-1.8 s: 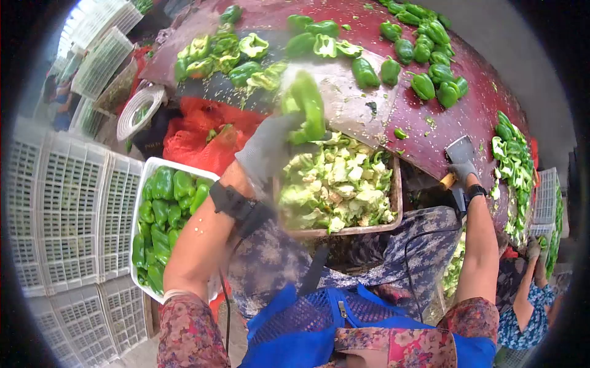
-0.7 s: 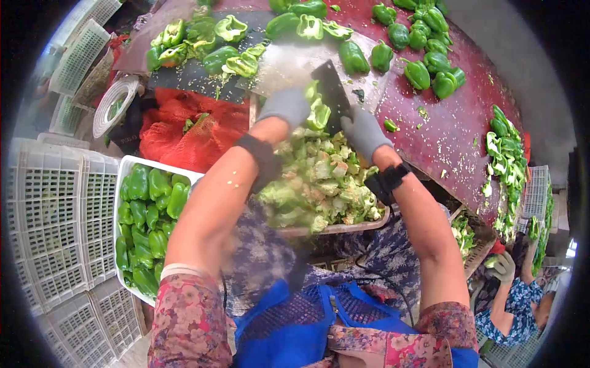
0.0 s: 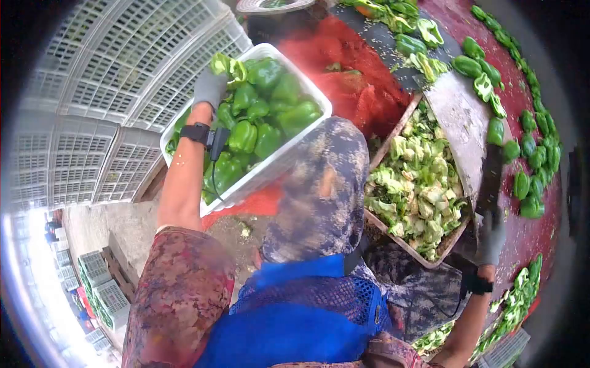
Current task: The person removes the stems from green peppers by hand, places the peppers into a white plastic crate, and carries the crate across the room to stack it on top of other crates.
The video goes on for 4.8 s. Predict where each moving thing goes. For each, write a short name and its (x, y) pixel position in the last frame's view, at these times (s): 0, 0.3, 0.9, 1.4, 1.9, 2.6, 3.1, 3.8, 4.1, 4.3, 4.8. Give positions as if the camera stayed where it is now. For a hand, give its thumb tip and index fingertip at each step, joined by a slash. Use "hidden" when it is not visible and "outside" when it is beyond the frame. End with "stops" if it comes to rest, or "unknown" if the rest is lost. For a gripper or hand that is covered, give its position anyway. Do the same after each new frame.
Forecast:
cleaver with yellow handle: (490, 184) (496, 227) stops
split green pepper: (228, 68) (244, 83) (175, 146) (173, 148) hidden hidden hidden hidden hidden hidden hidden
long split green pepper: (496, 131) (496, 131) (496, 131) (496, 131) (496, 131) (501, 144) (446, 175) (425, 160) (421, 163) (410, 159) (191, 141)
left hand: (228, 73)/(223, 72) (241, 92)/(233, 77) (178, 155)/(169, 147) (179, 155)/(171, 153) (191, 167)/(176, 156) (215, 119)/(198, 104) (453, 153)/(469, 160) (418, 146)/(424, 147) (412, 149)/(414, 145) (399, 147)/(396, 142) (180, 144)/(171, 134)
right hand: (488, 212)/(490, 203) (495, 230)/(491, 232) (495, 225)/(494, 225) (503, 241)/(500, 236) (502, 200)/(512, 198) (505, 146)/(501, 143) (454, 205)/(460, 176) (421, 212)/(424, 199) (481, 202)/(479, 191) (466, 189)/(463, 175) (426, 210)/(432, 196)

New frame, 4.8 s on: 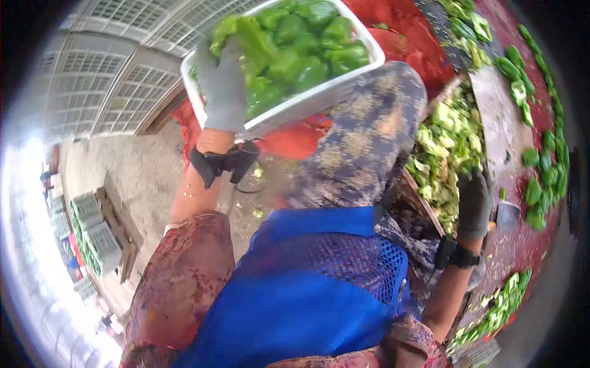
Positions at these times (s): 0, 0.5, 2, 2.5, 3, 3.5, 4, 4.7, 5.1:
long split green pepper: (245, 44) (208, 83) hidden hidden hidden hidden hidden hidden hidden
narrow green pepper half: (526, 113) (526, 113) (526, 113) (528, 115) (513, 121) (470, 107) (468, 85) (267, 19) hidden
left hand: (236, 42)/(223, 33) (217, 100)/(202, 90) (443, 153)/(446, 142) (317, 40)/(321, 19) (441, 44)/(448, 32) (500, 122)/(505, 100) (489, 75)/(482, 69) (275, 23)/(260, 9) (270, 24)/(258, 7)
right hand: (463, 177)/(470, 166) (459, 173)/(468, 161) (478, 163)/(469, 158) (530, 124)/(537, 123) (511, 130)/(516, 126) (483, 140)/(491, 119) (488, 139)/(491, 133) (492, 116)/(497, 112) (512, 81)/(521, 89)

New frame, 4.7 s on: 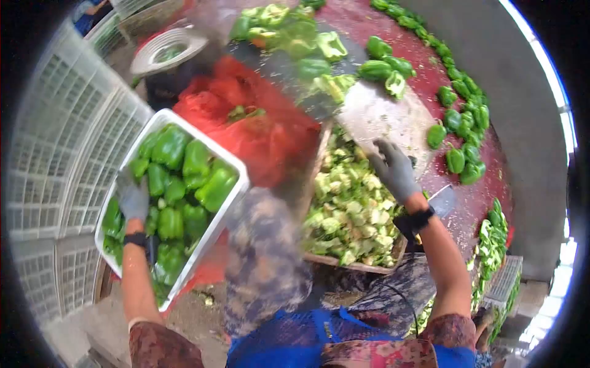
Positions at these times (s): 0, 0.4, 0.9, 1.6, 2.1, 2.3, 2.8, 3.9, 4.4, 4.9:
green pepper half: (395, 85) (394, 79) (378, 124) (351, 236) (286, 199) (180, 187) (177, 186) hidden hidden hidden
oblong green pepper: (374, 71) (374, 71) (374, 71) (374, 71) (374, 71) (374, 71) (374, 71) (431, 157) (430, 163) (430, 163)
left hand: (143, 178)/(125, 167) (140, 181)/(123, 167) (278, 146)/(266, 103) (362, 206)/(373, 197) (278, 160)/(279, 140) (166, 170)/(156, 156) (197, 190)/(179, 169) (186, 171)/(172, 135) (449, 317)/(491, 273) unknown
right hand: (372, 157)/(377, 144) (383, 82)/(395, 80) (369, 140)/(378, 131) (345, 283)/(360, 253) (371, 206)/(376, 192) (366, 235)/(367, 222) (371, 150)/(374, 141) (429, 160)/(444, 147) (472, 242)/(481, 233) (485, 229)/(495, 224)

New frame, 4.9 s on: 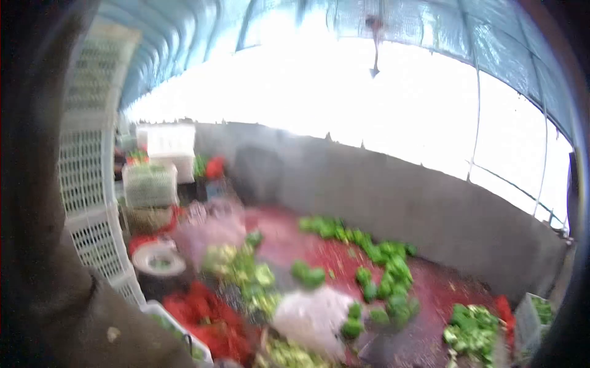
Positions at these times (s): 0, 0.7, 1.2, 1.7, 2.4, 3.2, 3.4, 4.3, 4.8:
light green bell pepper: hidden (304, 222) (304, 222) (304, 222) (304, 222) (304, 222) (304, 224) (332, 251) (332, 251)
smooth dark green pepper: hidden hidden hidden (327, 229) (327, 229) (327, 229) (317, 228) (340, 236) (340, 241)
large green bell pepper: hidden hidden hidden (317, 223) (317, 223) (317, 223) (310, 221) (329, 231) (329, 231)
small green bell pepper: hidden hidden hidden hidden hidden (314, 209) (314, 209) (315, 212) (343, 235)
left hand: (190, 311)/(184, 275) (298, 345)/(297, 337) (292, 337)/(288, 334) (289, 262)/(288, 255) (280, 246)/(278, 239) stops
right hand: (418, 337)/(427, 327) (364, 303)/(367, 292) (347, 296)/(351, 289) (347, 297)/(353, 288) (346, 294)/(353, 286) (325, 221)/(329, 220) (305, 214)/(307, 211) (314, 216)/(315, 213) (342, 230)/(345, 232)

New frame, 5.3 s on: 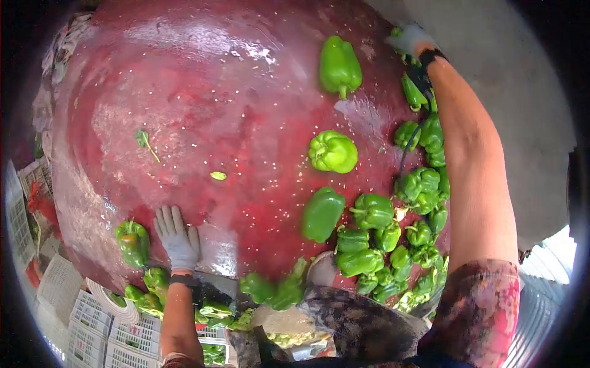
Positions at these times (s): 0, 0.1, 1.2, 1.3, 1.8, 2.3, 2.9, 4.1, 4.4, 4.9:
light green bell pepper: (333, 152) (333, 152) (333, 152) (333, 152) (333, 152) (371, 229) (362, 280) stops
large green bell pepper: (339, 66) (339, 66) (341, 75) (371, 123) (371, 254) stops
green bell pepper: (398, 35) (411, 53) hidden hidden hidden hidden hidden hidden hidden hidden
slim green pepper: (414, 91) (414, 91) (414, 91) (414, 91) (414, 91) (414, 91) (414, 91) (444, 190) (401, 217) hidden
left hand: (189, 228)/(173, 207) (189, 228)/(173, 206) (192, 226)/(175, 206) (192, 225)/(175, 206) (193, 225)/(179, 208) (190, 226)/(176, 210) (247, 167)/(236, 143) (253, 168)/(241, 144) (250, 167)/(238, 144) (237, 191)/(234, 168)
right hand: (383, 37)/(390, 22) (396, 58)/(406, 46) (317, 110)/(333, 76) (344, 150)/(356, 123) (392, 221)/(401, 207) (376, 253)/(385, 234) (445, 117)/(454, 101) (433, 178)/(443, 171) (407, 238)/(411, 230) (373, 208)/(377, 190)

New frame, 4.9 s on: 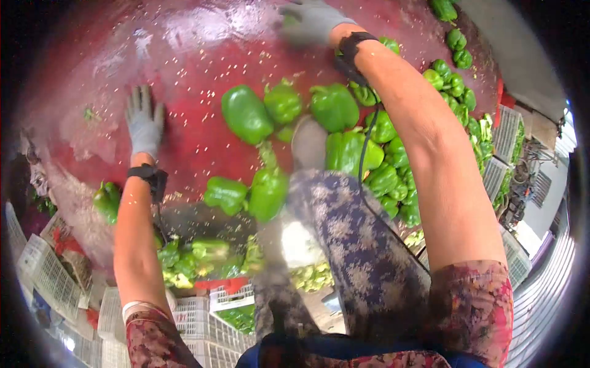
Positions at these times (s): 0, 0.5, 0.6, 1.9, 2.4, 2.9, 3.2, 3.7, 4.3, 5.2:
cleaver with yellow handle: hidden hidden hidden (386, 258) (388, 245) (387, 252) (371, 262) (372, 267) (333, 267) (362, 254)
round green bell pepper: (293, 23) (348, 99) (348, 99) hidden hidden hidden hidden hidden hidden hidden
dark green bell pepper: hidden hidden hidden (368, 250) (368, 250) (362, 244) (331, 262) (320, 263) (309, 267) (307, 261)
left hand: (160, 102)/(145, 84) (173, 174)/(170, 147) (175, 174)/(173, 148) (243, 302)/(237, 291) (346, 246)/(348, 235) (357, 231)/(353, 223) (326, 257)/(315, 251) (319, 263)/(307, 254) (313, 271)/(298, 264) (299, 277)/(290, 269)
right hand: (285, 30)/(290, 19) (395, 202)/(401, 176) (405, 247)/(408, 228) (422, 295)/(422, 286) (374, 258)/(383, 246) (377, 264)/(377, 254) (363, 273)/(364, 260) (361, 279)/(364, 267) (326, 279)/(329, 271) (342, 275)/(344, 264)

